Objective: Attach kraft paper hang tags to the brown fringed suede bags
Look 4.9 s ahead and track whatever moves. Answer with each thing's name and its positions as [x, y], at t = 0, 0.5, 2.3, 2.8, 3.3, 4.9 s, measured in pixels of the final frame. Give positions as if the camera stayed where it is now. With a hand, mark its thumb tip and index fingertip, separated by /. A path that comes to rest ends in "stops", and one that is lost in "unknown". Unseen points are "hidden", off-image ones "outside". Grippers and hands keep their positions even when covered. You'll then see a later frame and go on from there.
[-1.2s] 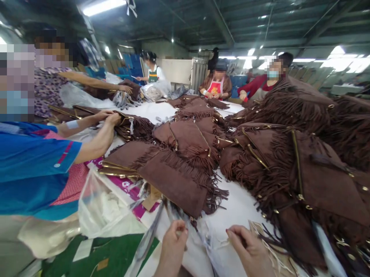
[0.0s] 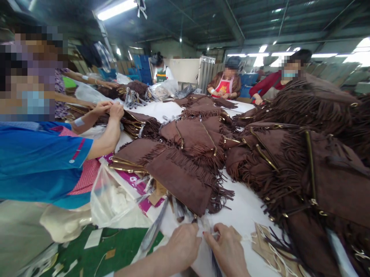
brown fringed suede bag: [184, 180] [184, 182] [177, 186] [176, 187] [176, 187] [179, 187]
right hand: [209, 230]/[213, 235] [216, 233]/[221, 238] [214, 216]/[212, 220] [211, 220]/[206, 225] [210, 221]/[206, 225] [210, 225]/[207, 229]

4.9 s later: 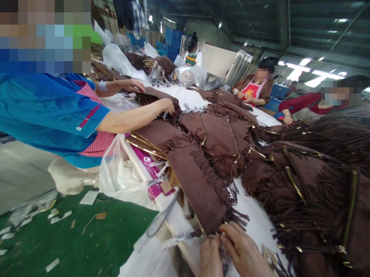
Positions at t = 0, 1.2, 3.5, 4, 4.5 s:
right hand: [224, 235]/[218, 237] [223, 232]/[221, 236] [220, 237]/[217, 249] [219, 240]/[218, 245] [220, 240]/[217, 245]

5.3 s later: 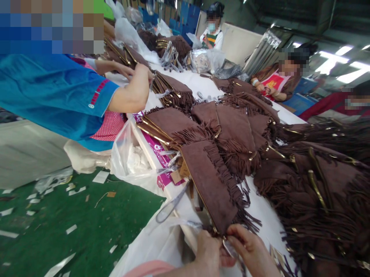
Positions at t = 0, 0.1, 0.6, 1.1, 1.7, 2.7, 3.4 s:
left hand: [225, 238]/[227, 232] [223, 236]/[226, 232] [226, 242]/[230, 237] [229, 241]/[231, 237] [233, 245]/[230, 238] [230, 249]/[232, 243] [232, 250]/[233, 244]
right hand: [230, 236]/[228, 240] [230, 236]/[229, 239] [231, 238]/[229, 241] [233, 238]/[231, 241] [237, 238]/[235, 245] [242, 237]/[239, 232] [239, 241]/[235, 237]

